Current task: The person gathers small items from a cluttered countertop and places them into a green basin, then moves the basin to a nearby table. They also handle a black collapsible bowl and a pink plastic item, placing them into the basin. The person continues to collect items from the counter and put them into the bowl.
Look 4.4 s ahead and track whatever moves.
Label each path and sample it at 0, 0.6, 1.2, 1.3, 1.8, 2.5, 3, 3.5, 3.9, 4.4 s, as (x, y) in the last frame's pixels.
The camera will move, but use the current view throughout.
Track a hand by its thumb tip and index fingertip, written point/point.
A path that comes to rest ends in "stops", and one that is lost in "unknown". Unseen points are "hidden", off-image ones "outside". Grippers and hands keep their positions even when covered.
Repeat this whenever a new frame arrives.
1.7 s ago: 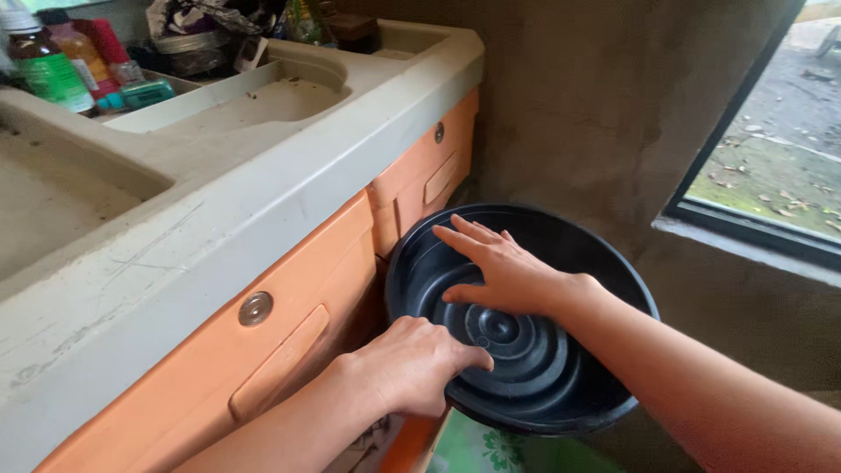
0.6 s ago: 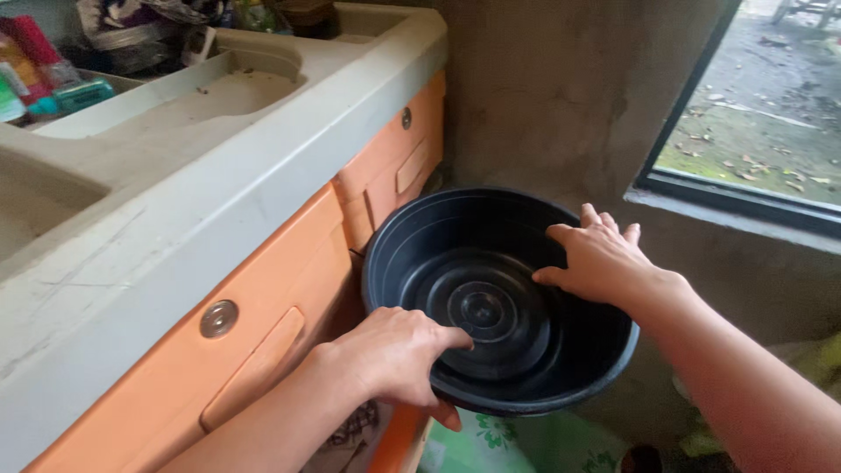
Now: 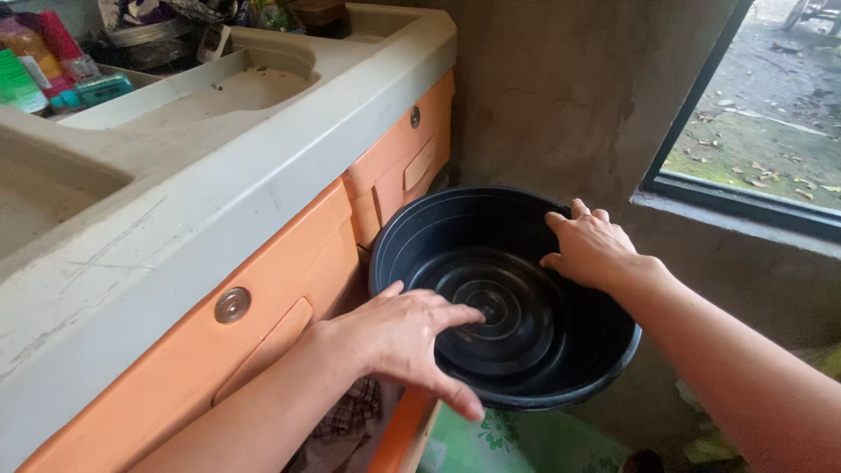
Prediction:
left hand: (465, 425)/(478, 313) (455, 380)/(463, 288) (465, 218)/(474, 148) (467, 200)/(477, 128) (437, 100)/(437, 34) (391, 107)/(387, 45) (409, 109)/(395, 42) (471, 159)/(471, 105) (469, 211)/(473, 169) (467, 210)/(466, 174)
right hand: (543, 267)/(548, 218) (576, 243)/(532, 210) (582, 234)/(534, 203) (582, 234)/(534, 203) (573, 227)/(526, 198) (563, 218)/(521, 198) (561, 216)/(530, 203) (567, 214)/(536, 204) (561, 223)/(536, 209) (568, 222)/(544, 211)

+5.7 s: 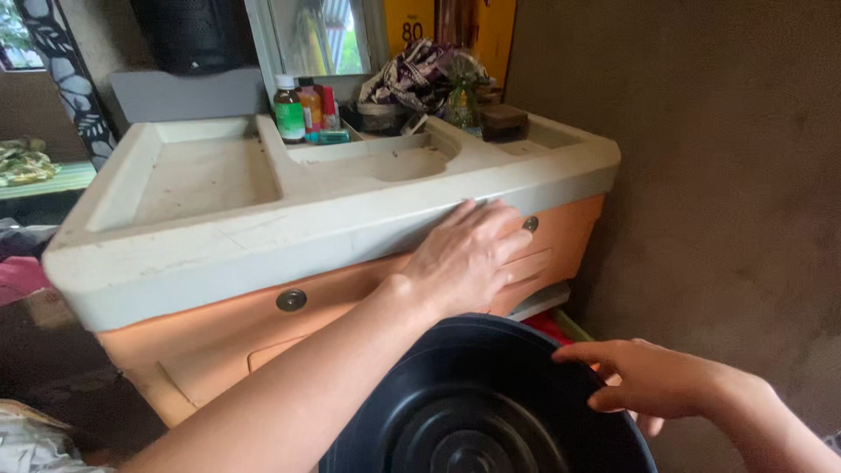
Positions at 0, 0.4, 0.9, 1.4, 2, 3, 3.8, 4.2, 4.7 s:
black plastic basin: (484, 414) (495, 382) (495, 382) (507, 414) (481, 428) (484, 339) stops
left hand: (506, 274)/(524, 232) (483, 179)/(477, 137) (475, 189)/(462, 162) (511, 281)/(516, 240) (522, 277)/(527, 229) (469, 149)/(465, 114) (472, 136)/(464, 119) (473, 135)/(460, 126) (475, 135)/(465, 127)
right hand: (594, 405)/(563, 358) (511, 227)/(509, 193) (549, 295)/(561, 266) (542, 334)/(552, 327) (522, 341)/(529, 335) (482, 141)/(481, 114) (453, 128)/(449, 106) (447, 134)/(445, 97) (460, 126)/(452, 95)

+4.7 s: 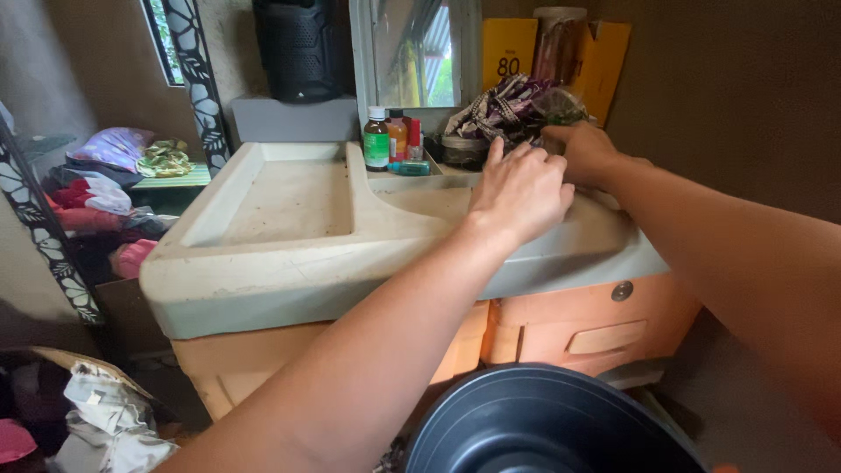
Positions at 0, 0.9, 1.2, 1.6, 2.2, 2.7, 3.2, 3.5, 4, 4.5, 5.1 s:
small clear gift bag with green ribbon: (560, 120) (577, 126) (581, 123) (558, 115) (570, 119) (635, 116) (599, 364) (551, 424) (528, 445) stops
left hand: (564, 187)/(553, 176) (568, 185)/(556, 168) (567, 185)/(555, 169) (566, 181)/(557, 164) (561, 183)/(554, 169) (572, 193)/(586, 168) (525, 401)/(529, 383) (515, 435)/(512, 398) (516, 472)/(503, 447) outside outside/(532, 463)
right hand: (546, 168)/(542, 134) (562, 142)/(567, 133) (566, 141)/(569, 136) (533, 144)/(550, 129) (555, 159)/(555, 143) (613, 132)/(619, 101) (575, 362)/(576, 317) (535, 440)/(530, 381) (523, 464)/(504, 402) outside/(504, 408) (557, 414)/(550, 375)

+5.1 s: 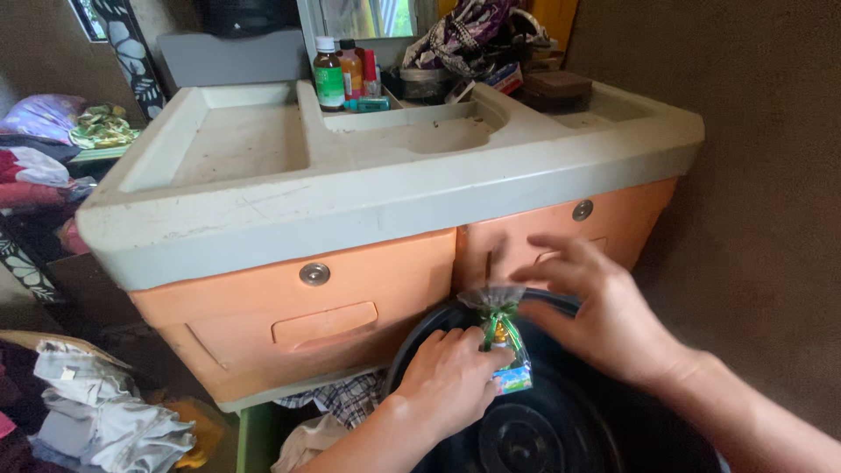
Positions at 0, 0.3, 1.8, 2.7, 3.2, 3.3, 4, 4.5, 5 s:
small clear gift bag with green ribbon: (502, 344) (504, 336) (501, 317) (505, 327) (503, 336) (504, 336) (502, 347) (502, 337) (502, 327)
black-and-white patterned cloth strip: (455, 39) (455, 39) (450, 28) (481, 64) (517, 137) (522, 156) (523, 247) (525, 250) (524, 267)
purple plastic packet: (482, 29) (482, 29) (482, 29) (431, 58) (438, 95) (440, 97) (435, 108) stops
left hand: (492, 385)/(507, 362) (495, 372)/(498, 360) (507, 357)/(504, 345) (496, 375)/(509, 343) (486, 385)/(509, 353) (488, 386)/(509, 355) (491, 372)/(516, 329) (503, 365)/(526, 319) (505, 369)/(528, 345)
right hand: (526, 311)/(518, 276) (528, 159)/(533, 131) (438, 96)/(460, 59) (467, 126)/(482, 74) (530, 237)/(542, 172) (539, 255)/(549, 195) (533, 403)/(529, 361) (532, 418)/(526, 390) (518, 253)/(559, 216)

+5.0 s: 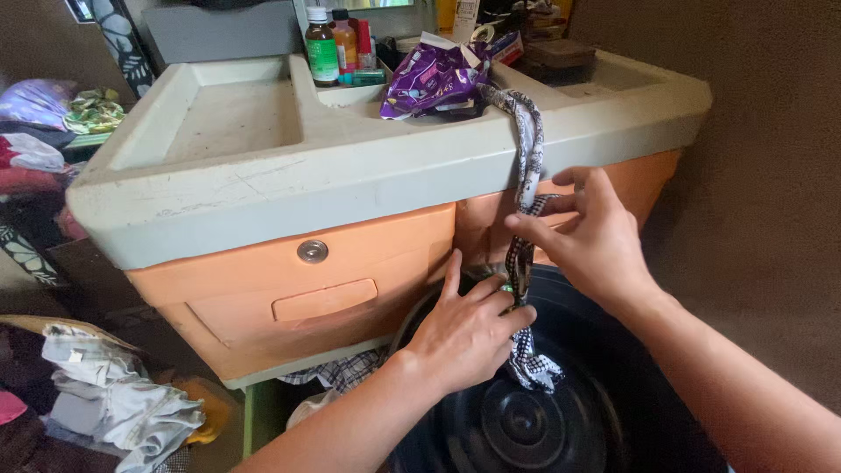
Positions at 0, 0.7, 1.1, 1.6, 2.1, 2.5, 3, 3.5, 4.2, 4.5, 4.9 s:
small clear gift bag with green ribbon: (503, 300) (509, 319) (516, 334) (513, 332) (520, 312) (525, 316) (512, 330) stops
black-and-white patterned cloth strip: (526, 236) (593, 268) (571, 328) (559, 361) (547, 359) (580, 366) stops
purple plastic packet: (432, 80) (432, 80) (432, 80) (432, 80) (432, 80) (432, 80) (432, 80) (432, 80) (435, 62) (435, 58) (447, 51)
left hand: (507, 341)/(530, 317) (498, 358)/(516, 323) (505, 352)/(514, 341) (501, 369)/(513, 361) (516, 357)/(524, 356) (517, 354)/(528, 343) (525, 331)/(533, 318) (482, 169)/(489, 152) (442, 97)/(429, 103) (443, 101)/(426, 102) (449, 92)/(442, 82)
right hand: (519, 225)/(562, 187) (616, 287)/(613, 268) (579, 318)/(594, 300) (530, 347)/(541, 299) (568, 390)/(546, 346) (559, 276)/(564, 253) (502, 182)/(515, 166) (485, 101)/(490, 80) (459, 106)/(452, 89) (466, 105)/(454, 96) (467, 94)/(468, 68)

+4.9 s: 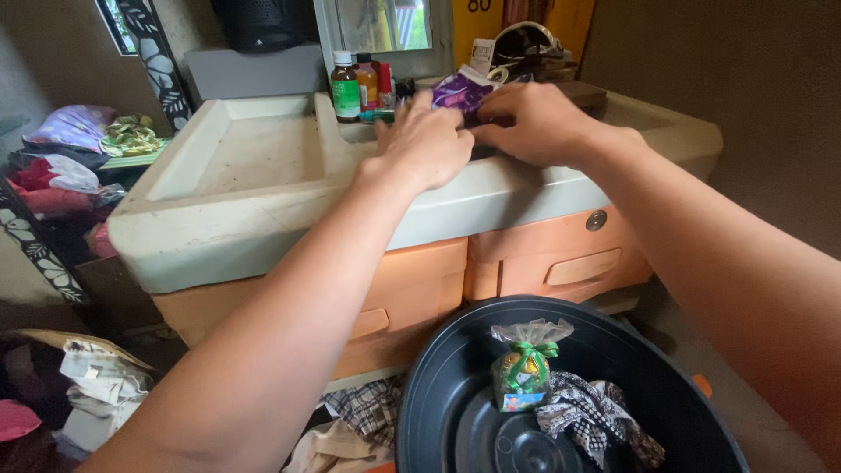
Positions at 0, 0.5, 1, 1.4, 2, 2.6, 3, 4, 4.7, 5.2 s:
black plastic basin: (562, 405) (562, 405) (562, 405) (562, 405) (562, 405) (562, 405) (562, 405) (562, 405) (573, 374) (503, 399)
purple plastic packet: (463, 100) (542, 108) (581, 288) (615, 334) (611, 430) (596, 455) (623, 395) stops
left hand: (463, 135)/(457, 126) (487, 156)/(510, 142) (589, 266)/(548, 246) (574, 322)/(574, 294) (605, 408)/(605, 339) (593, 397)/(587, 370) (600, 295)/(594, 286) (569, 422)/(599, 380) (507, 446)/(531, 413) (438, 452)/(460, 426)
right hand: (480, 137)/(482, 113) (546, 189)/(556, 137) (557, 368)/(569, 302) (636, 339)/(644, 308) (617, 371)/(617, 325) (601, 395)/(603, 356) (594, 296)/(600, 272) (614, 301)/(630, 293) (595, 306)/(593, 288) (537, 321)/(537, 305)

